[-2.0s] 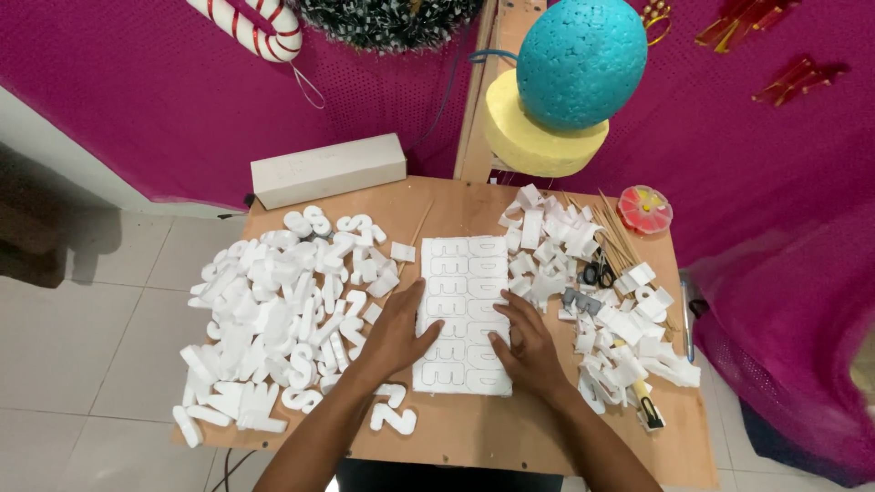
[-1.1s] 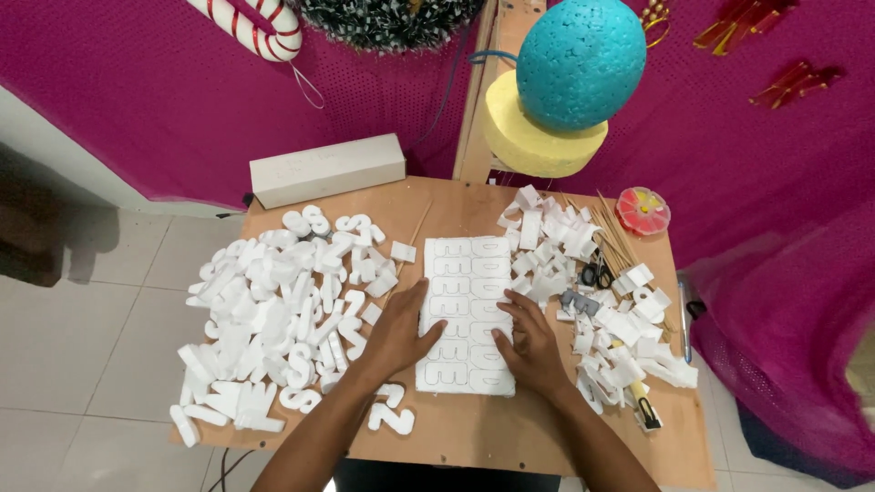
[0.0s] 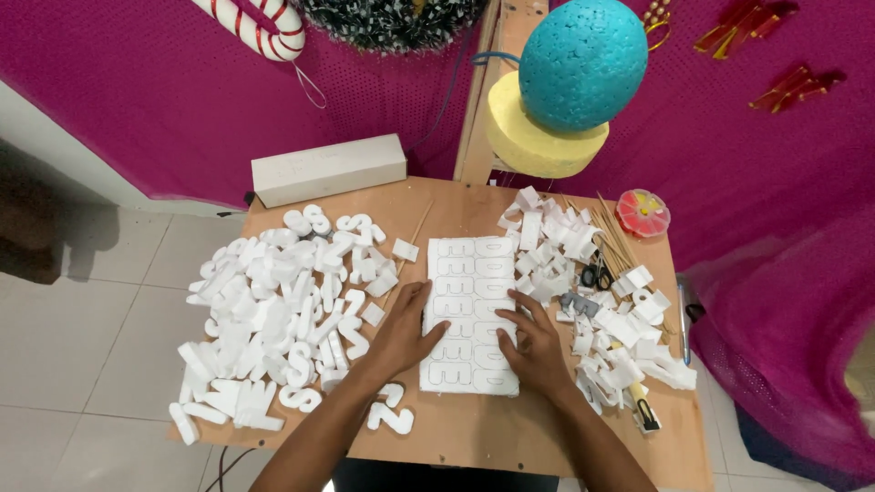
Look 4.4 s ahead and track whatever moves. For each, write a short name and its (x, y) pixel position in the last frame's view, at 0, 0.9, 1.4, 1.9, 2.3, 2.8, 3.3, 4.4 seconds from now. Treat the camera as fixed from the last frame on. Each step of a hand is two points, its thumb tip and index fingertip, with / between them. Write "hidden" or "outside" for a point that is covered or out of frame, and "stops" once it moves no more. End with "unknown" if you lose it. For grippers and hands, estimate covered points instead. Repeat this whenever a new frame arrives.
left hand: (447, 322)/(428, 282) (447, 327)/(434, 286) (449, 327)/(438, 287) (450, 330)/(440, 288) (452, 330)/(442, 288) (452, 332)/(443, 291) (453, 332)/(446, 292) (462, 342)/(449, 293)

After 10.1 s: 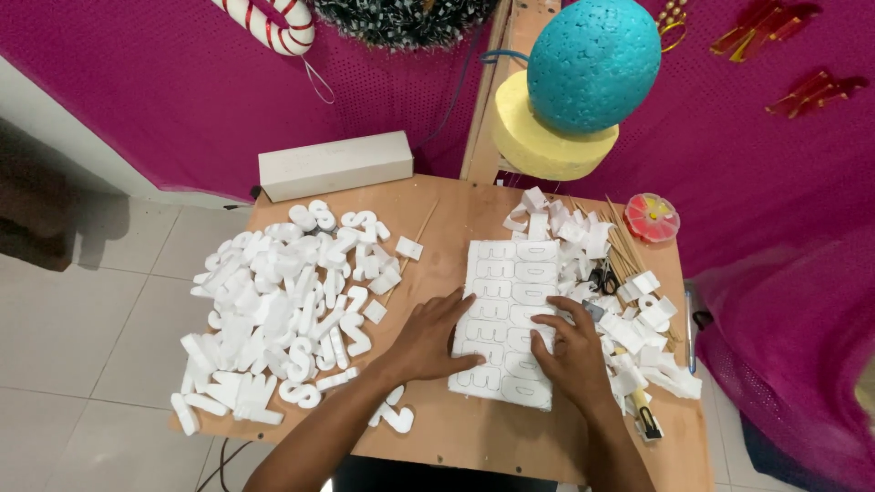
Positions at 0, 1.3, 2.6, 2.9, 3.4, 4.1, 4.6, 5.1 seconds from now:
white foam sheet with traced letters: (507, 324) (509, 327) (513, 332) (514, 331) (526, 347) (453, 350) (329, 278) (326, 270)
narrow white foam strip with traced letters: hidden hidden (517, 252) (517, 252) (517, 252) (517, 252) (511, 254) (534, 258)
left hand: (480, 362)/(472, 296) (484, 363)/(477, 295) (485, 355)/(481, 296) (485, 352)/(481, 296) (483, 359)/(484, 310) (409, 368)/(401, 319) (287, 288)/(245, 261) (281, 263)/(248, 243)
right hand: (536, 333)/(533, 321) (537, 336)/(537, 322) (543, 334)/(541, 323) (543, 331)/(542, 321) (557, 352)/(553, 338) (524, 377)/(537, 330) (532, 273)/(527, 245) (558, 277)/(554, 250)

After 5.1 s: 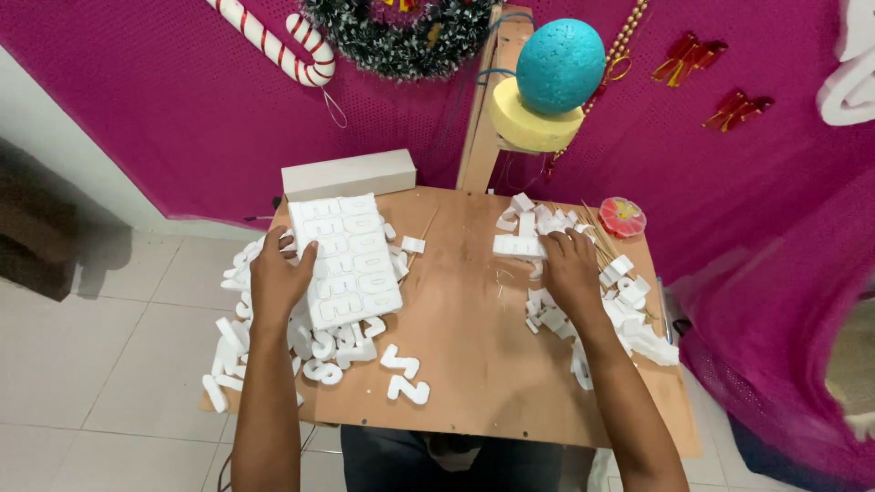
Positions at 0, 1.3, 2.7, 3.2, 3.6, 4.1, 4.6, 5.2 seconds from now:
narrow white foam strip with traced letters: (526, 246) (449, 272) (457, 266) (458, 265) (463, 263) stops
left hand: (314, 244)/(283, 230) (441, 289)/(440, 276) (458, 288)/(447, 257) (457, 282)/(452, 259) (459, 282)/(459, 260) stops
right hand: (548, 263)/(543, 239) (493, 292)/(495, 264) (468, 289)/(463, 268) (462, 306)/(465, 271) stops

